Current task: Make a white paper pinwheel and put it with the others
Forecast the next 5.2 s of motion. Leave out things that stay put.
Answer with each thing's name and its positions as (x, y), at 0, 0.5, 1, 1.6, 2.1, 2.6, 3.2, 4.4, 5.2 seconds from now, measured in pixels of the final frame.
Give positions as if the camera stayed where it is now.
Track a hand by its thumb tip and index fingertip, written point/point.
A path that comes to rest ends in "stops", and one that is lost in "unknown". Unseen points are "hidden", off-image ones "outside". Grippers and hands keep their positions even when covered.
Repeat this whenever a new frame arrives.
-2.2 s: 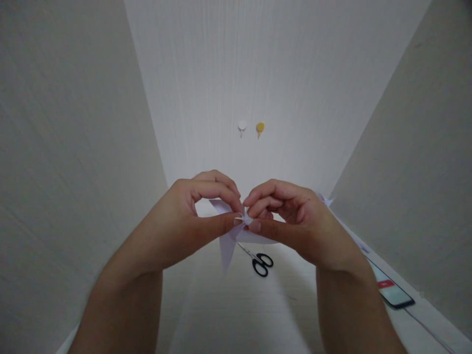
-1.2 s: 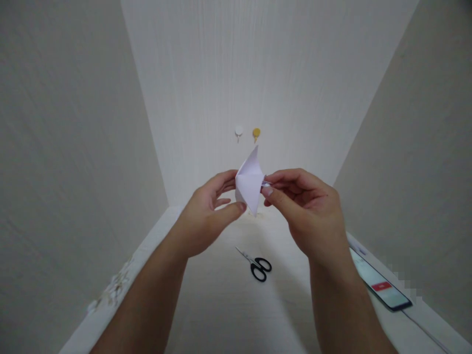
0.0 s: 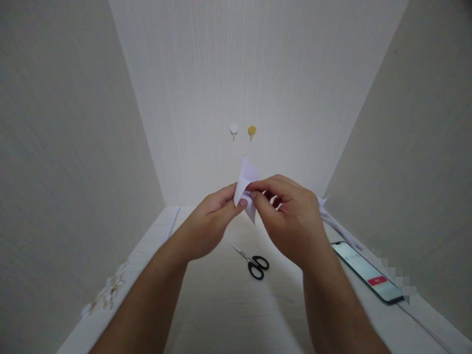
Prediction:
white paper pinwheel: (247, 190) (246, 190) (246, 192) (246, 195) (247, 198) (245, 205) (242, 203) (241, 204) (246, 200)
left hand: (254, 199)/(262, 195) (246, 204)/(259, 201) (243, 198)/(257, 198) (236, 198)/(245, 196) (239, 197)/(246, 194) (239, 202)/(247, 201) (243, 204)/(243, 207) (245, 206)/(239, 211) (250, 203)/(246, 203)
right hand: (257, 193)/(244, 192) (256, 194)/(242, 193) (257, 196)/(248, 197) (254, 198)/(247, 197) (251, 199)/(250, 198) (248, 208)/(253, 204) (252, 198)/(259, 196) (239, 216)/(242, 201) (242, 212)/(244, 198)

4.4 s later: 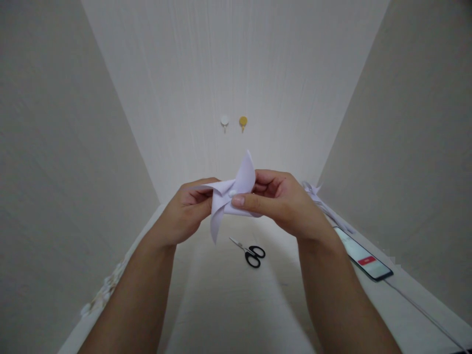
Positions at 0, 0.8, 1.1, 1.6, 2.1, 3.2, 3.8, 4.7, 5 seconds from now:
white paper pinwheel: (232, 196) (235, 192) (235, 190) (237, 192) (238, 192) (232, 240) (229, 240) stops
left hand: (235, 197)/(230, 204) (240, 195)/(237, 195) (240, 192)/(235, 188) (241, 196)/(239, 192) (239, 195)/(240, 188) (235, 244)/(232, 243) stops
right hand: (228, 208)/(232, 193) (230, 203)/(234, 190) (230, 205)/(233, 189) (233, 194)/(236, 185) (233, 187)/(235, 184) (231, 239)/(233, 239) (232, 244)/(235, 247) (236, 239)/(238, 246) (233, 244)/(234, 246)

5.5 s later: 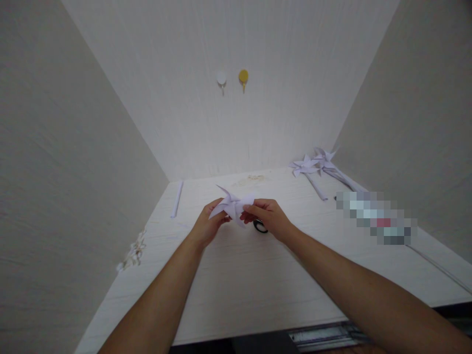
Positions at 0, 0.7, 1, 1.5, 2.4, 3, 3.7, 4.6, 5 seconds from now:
white paper pinwheel: (232, 206) (236, 210) (238, 213) (241, 220) (241, 214) (240, 214) (243, 217) (240, 213) (240, 211)
small wooden pin with white head: hidden (239, 208) (241, 211) (243, 217) (243, 212) (243, 212) (245, 215) (243, 211) (243, 210)
left hand: (235, 209)/(236, 206) (239, 215)/(240, 213) (239, 219)/(241, 216) (241, 224)/(241, 223) (245, 216)/(245, 216) (246, 217)/(246, 218) (242, 221)/(243, 219) (244, 215)/(242, 216) (243, 216)/(241, 215)
right hand: (240, 206)/(242, 215) (241, 209)/(241, 207) (241, 211)/(241, 209) (242, 217)/(241, 212) (244, 210)/(245, 202) (242, 210)/(245, 205) (245, 207)/(245, 209) (243, 212)/(244, 208) (243, 207)/(243, 207)

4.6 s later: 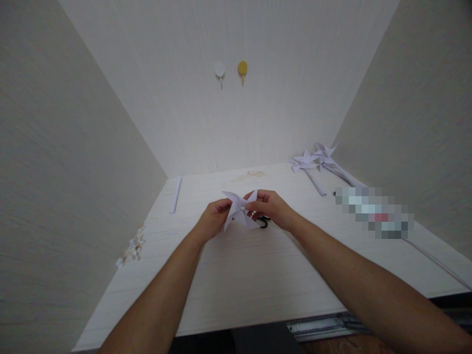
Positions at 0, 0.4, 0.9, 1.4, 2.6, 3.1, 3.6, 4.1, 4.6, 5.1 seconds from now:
right hand: (243, 208)/(243, 203) (243, 203)/(243, 202) (242, 205)/(242, 197) (242, 207)/(244, 193) (244, 202)/(245, 196) (241, 214)/(241, 212) (243, 216)/(244, 215) (242, 207)/(242, 200) (241, 207)/(242, 210) (242, 208)/(243, 208)

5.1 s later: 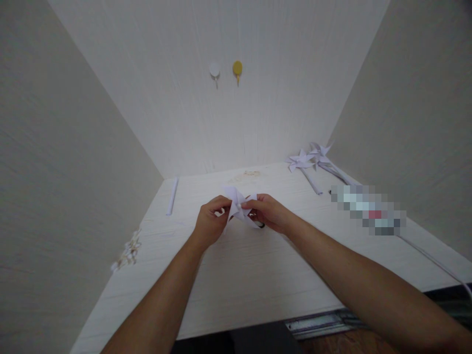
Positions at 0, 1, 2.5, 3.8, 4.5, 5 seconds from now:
left hand: (236, 210)/(238, 212) (237, 209)/(238, 210) (231, 205)/(232, 206) (232, 203)/(231, 203) (232, 205)/(233, 207) (233, 201)/(233, 203)

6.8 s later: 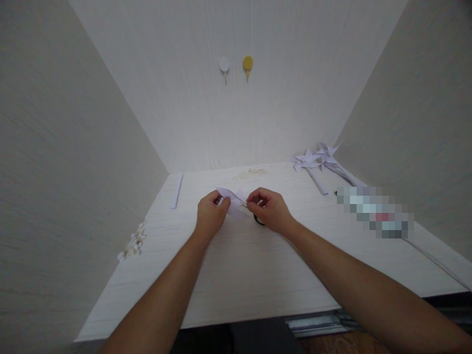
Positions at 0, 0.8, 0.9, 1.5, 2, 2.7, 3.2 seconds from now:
white paper pinwheel: (233, 203) (226, 197) (227, 197) (240, 201) (240, 208) (235, 201) (221, 196)
small wooden pin with white head: (245, 206) (245, 226) stops
left hand: (229, 198)/(228, 203) (220, 190)/(219, 200) (222, 190)/(220, 199) (233, 202)/(232, 196) (243, 208)/(240, 205) (233, 197)/(227, 201) (219, 192)/(216, 194)
right hand: (248, 204)/(248, 203) (246, 224)/(246, 222) (243, 219)/(246, 215) (247, 197)/(252, 200) (243, 201)/(250, 200) (245, 205)/(251, 201) (243, 216)/(244, 212)

